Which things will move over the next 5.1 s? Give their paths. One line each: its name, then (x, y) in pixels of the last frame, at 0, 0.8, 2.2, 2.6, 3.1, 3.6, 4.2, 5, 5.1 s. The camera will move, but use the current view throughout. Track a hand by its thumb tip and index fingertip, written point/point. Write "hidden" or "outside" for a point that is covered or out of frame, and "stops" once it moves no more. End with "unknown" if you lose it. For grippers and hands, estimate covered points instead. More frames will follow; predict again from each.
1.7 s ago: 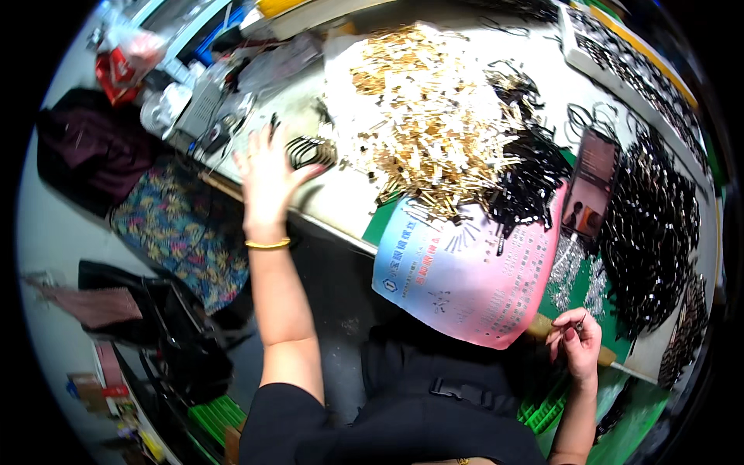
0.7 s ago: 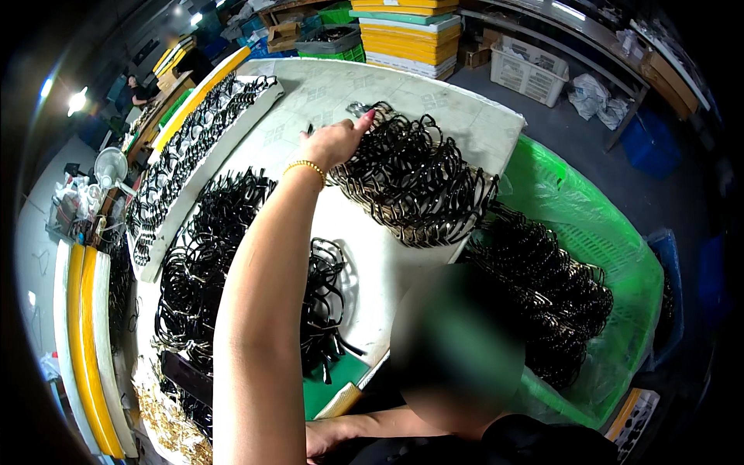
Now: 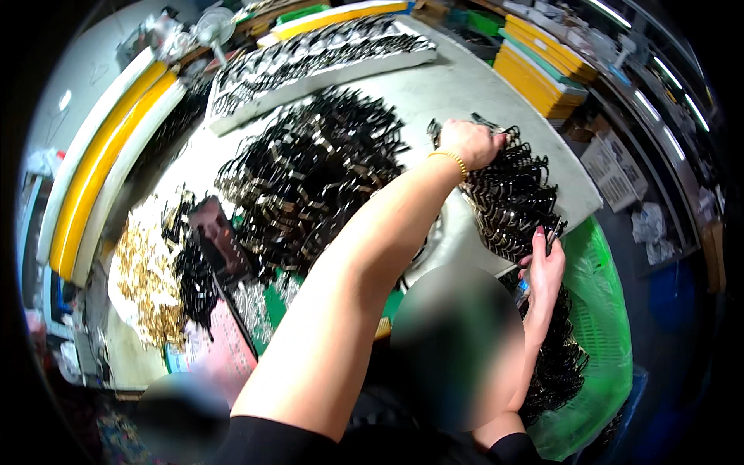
stack of black eyeglasses: (479, 135) (430, 144) hidden hidden hidden hidden hidden hidden hidden
electric screwdriver: (525, 285) (520, 320) (309, 353) (307, 359) (349, 363) (340, 347) (306, 369) (237, 323) (231, 318)
black eyeglass temple arm: hidden hidden (303, 341) (308, 347) (266, 309) (264, 317) (274, 313) (202, 344) (188, 363)
gold metal hinge piece: hidden hidden (283, 363) (288, 370) (268, 348) (264, 355) (271, 350) (217, 364) hidden
left hand: (504, 139)/(480, 143) (170, 299)/(199, 291) (273, 372)/(288, 362) (286, 377)/(289, 369) (269, 356)/(268, 338) (264, 360)/(272, 350) (274, 358)/(276, 344) (220, 366)/(212, 353) (209, 373)/(204, 367)
right hand: (539, 229)/(535, 236) (506, 257)/(525, 252) (288, 344)/(298, 344) (282, 358)/(291, 360) (345, 353)/(318, 335) (342, 350)/(312, 334) (283, 363)/(277, 341) (227, 313)/(216, 298) (220, 297)/(210, 283)

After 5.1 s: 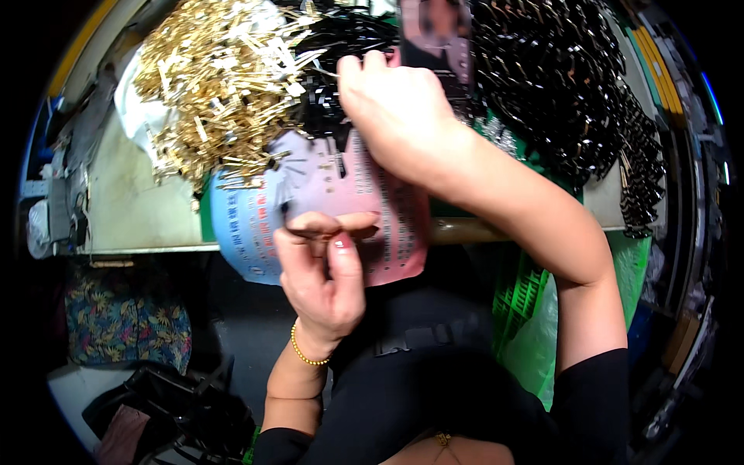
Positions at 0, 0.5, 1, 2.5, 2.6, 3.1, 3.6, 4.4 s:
electric screwdriver: (410, 146) (344, 99) (469, 168) hidden hidden hidden (526, 257) (617, 159)
black eyeglass temple arm: (286, 210) (218, 121) (196, 172) (428, 221) (444, 217) (420, 207) (428, 212) hidden
black eyeglass temple arm: hidden hidden (388, 156) (452, 169) (465, 164) (443, 154) (451, 154) hidden
gold metal hinge piece: hidden hidden hidden (443, 220) (442, 218) (435, 207) (440, 204) hidden
left hand: (333, 235)/(324, 221) (208, 140)/(205, 119) (191, 178)/(195, 148) (441, 232)/(445, 206) (457, 226)/(460, 202) (439, 218)/(446, 205) (439, 222)/(446, 197) (385, 192)/(388, 167)
right hand: (372, 109)/(366, 82) (375, 122)/(372, 99) (429, 183)/(414, 169) (526, 230)/(511, 201) (525, 228)/(509, 198) (523, 227)/(500, 197) (497, 232)/(469, 200) (604, 152)/(619, 141)

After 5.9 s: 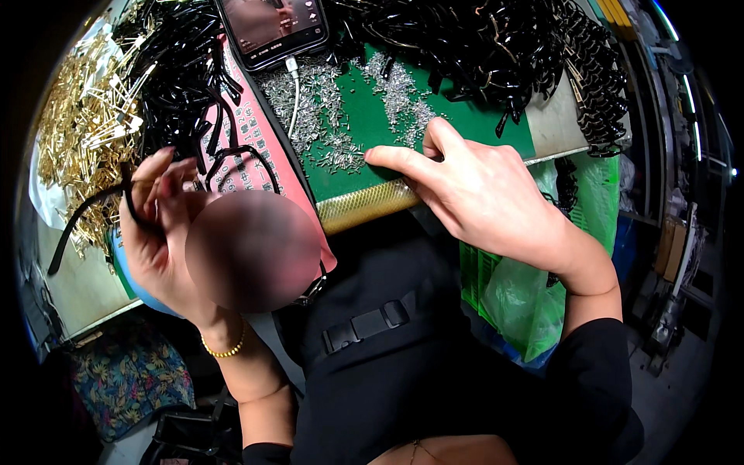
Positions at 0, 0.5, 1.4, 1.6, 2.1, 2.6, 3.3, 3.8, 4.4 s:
electric screwdriver: hidden (405, 193) (357, 195) (359, 187) (357, 195) (355, 182) hidden hidden hidden
black eyeglass temple arm: (134, 209) (218, 172) (250, 173) (243, 164) (256, 166) (261, 155) (101, 231) (142, 281) (207, 337)
black eyeglass temple arm: (84, 206) (162, 158) (195, 164) (190, 142) (201, 148) (200, 130) (125, 88) (125, 88) (106, 94)
black eyeglass front frame: (258, 203) (300, 274) (296, 286) (298, 284) (298, 283) (297, 289) (261, 170) (261, 170) (245, 157)
gold metal hinge piece: hidden (231, 170) (250, 175) (254, 176) (261, 178) (262, 172) (187, 94) (187, 94) (178, 78)
left hand: (160, 181)/(160, 151) (238, 186)/(240, 168) (256, 199)/(258, 192) (254, 195)/(256, 182) (258, 196)/(259, 184) (258, 190)/(257, 178) (112, 252)/(124, 195) (264, 272)/(254, 272) (269, 252)/(253, 256)
right hand: (432, 183)/(380, 153) (404, 219)/(321, 192) (371, 212)/(299, 203) (359, 210)/(295, 194) (363, 210)/(291, 200) (337, 201)/(303, 173) (418, 178)/(385, 151) (425, 194)/(357, 157) (365, 236)/(297, 223)

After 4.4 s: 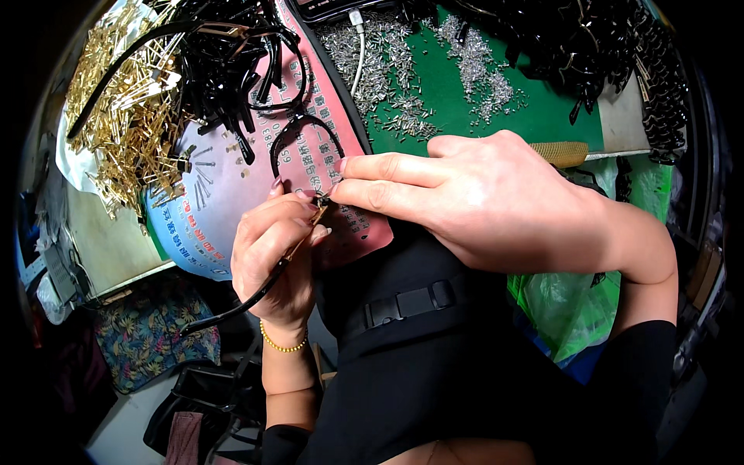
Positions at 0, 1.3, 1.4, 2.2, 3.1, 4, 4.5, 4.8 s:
electric screwdriver: hidden (539, 161) (485, 142) (595, 92) (621, 133) (544, 177) (541, 178) (530, 187)
black eyeglass temple arm: (242, 307) (256, 301) (219, 294) (81, 251) stops
black eyeglass temple arm: (134, 49) (150, 60) (107, 82) (85, 205) (85, 205) hidden hidden hidden
black eyeglass front frame: (299, 114) (294, 119) (283, 161) (105, 261) stops
black eyeglass temple arm: hidden hidden hidden hidden (554, 98) (537, 140) (524, 150) (518, 168)
gold metal hinge piece: (312, 219) (300, 233) hidden hidden hidden hidden hidden hidden
gold metal hinge piece: hidden hidden hidden hidden hidden (429, 194) (438, 204) (444, 206)
left hand: (319, 219)/(301, 222) (315, 208)/(301, 203) (289, 267)/(261, 254) (130, 187)/(130, 180) (158, 175)/(155, 162) (416, 216)/(426, 199) (429, 222)/(438, 207) (437, 220)/(444, 210)
right hand: (427, 212)/(355, 190) (401, 213)/(389, 179) (493, 143)/(494, 121) (581, 86)/(598, 82) (577, 108)/(580, 102) (489, 155)/(480, 146) (492, 162)/(483, 162) (475, 187)/(457, 183)

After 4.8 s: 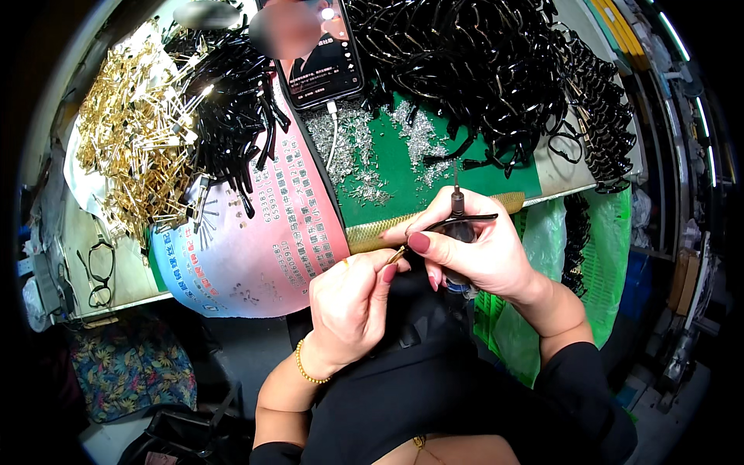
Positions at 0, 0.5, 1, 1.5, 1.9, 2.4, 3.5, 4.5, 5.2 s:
electric screwdriver: (458, 232) (460, 246) (461, 260) (462, 273) (479, 277) (249, 129) (390, 253) (425, 292) (467, 250)
black eyeglass temple arm: (451, 220) (418, 209) (388, 200) (372, 159) (400, 172) (181, 209) (235, 260) hidden (361, 284)
black eyeglass temple arm: hidden hidden hidden hidden hidden hidden (349, 263) (406, 298) (386, 167)
gold metal hinge piece: (396, 255) (393, 236) (390, 219) (356, 219) (372, 215) hidden hidden hidden hidden
gold metal hinge piece: hidden hidden hidden hidden hidden hidden hidden (390, 307) (386, 219)
left hand: (392, 265)/(397, 257) (355, 235)/(358, 211) (392, 231)/(391, 202) (364, 227)/(368, 210) (367, 231)/(367, 204) (188, 229)/(182, 214) (223, 233)/(222, 240) (365, 304)/(373, 287) (389, 232)/(386, 195)
right hand: (414, 236)/(403, 235) (466, 220)/(446, 192) (465, 214)/(438, 187) (422, 248)/(385, 209) (422, 242)/(403, 213) (286, 151)/(278, 125) (373, 272)/(364, 247) (421, 308)/(429, 288) (464, 220)/(434, 182)

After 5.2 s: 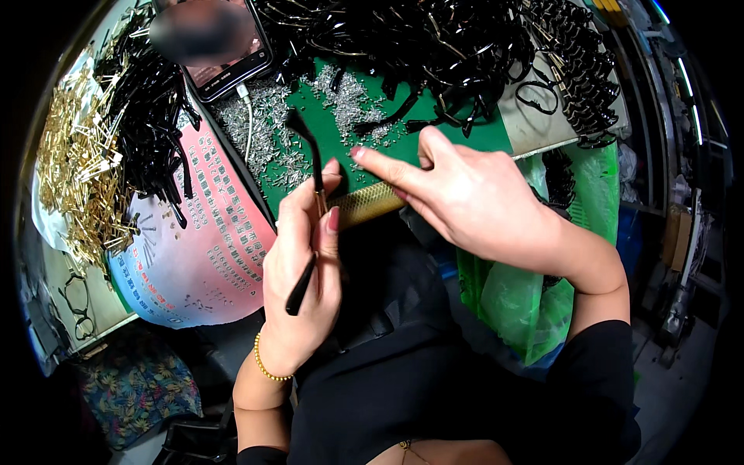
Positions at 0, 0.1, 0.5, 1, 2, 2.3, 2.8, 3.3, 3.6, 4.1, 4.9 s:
electric screwdriver: (424, 227) (427, 190) hidden hidden (448, 265) (509, 194) (562, 120) (309, 290) (399, 185) (374, 192) (335, 205)
black eyeglass temple arm: (302, 282) (283, 285) (315, 291) (290, 266) (329, 276) (237, 291) (120, 304) (177, 322) (200, 308) (97, 281) (170, 216)
black eyeglass temple arm: (313, 145) (292, 149) (326, 155) (317, 142) (312, 146) (208, 169) (82, 222) (119, 230) (133, 183) (79, 225) (157, 190)
black eyeglass front frame: (535, 83) (535, 83) (535, 83) (535, 83) (535, 83) (535, 83) (554, 99) (234, 231) (237, 227) (237, 227) (267, 291)
gold metal hinge piece: (321, 205) (307, 207) (330, 209) (327, 201) (306, 202) (275, 208) (222, 220) (174, 233) (194, 199) (135, 204) (220, 196)
left hand: (326, 218)/(317, 176) (316, 217)/(306, 176) (339, 217)/(335, 180) (332, 213)/(328, 179) (315, 215)/(308, 185) (273, 219)/(270, 191) (130, 229)/(133, 202) (172, 245)/(180, 216) (193, 209)/(209, 187) (144, 206)/(150, 180) (221, 206)/(228, 201)
right hand: (418, 191)/(374, 153) (422, 199)/(380, 161) (424, 182)/(385, 157) (423, 183)/(382, 159) (371, 226)/(342, 192) (379, 242)/(364, 178) (550, 109)/(566, 111) (301, 314)/(291, 270) (391, 203)/(355, 173) (389, 193)/(337, 164) (358, 225)/(282, 213)

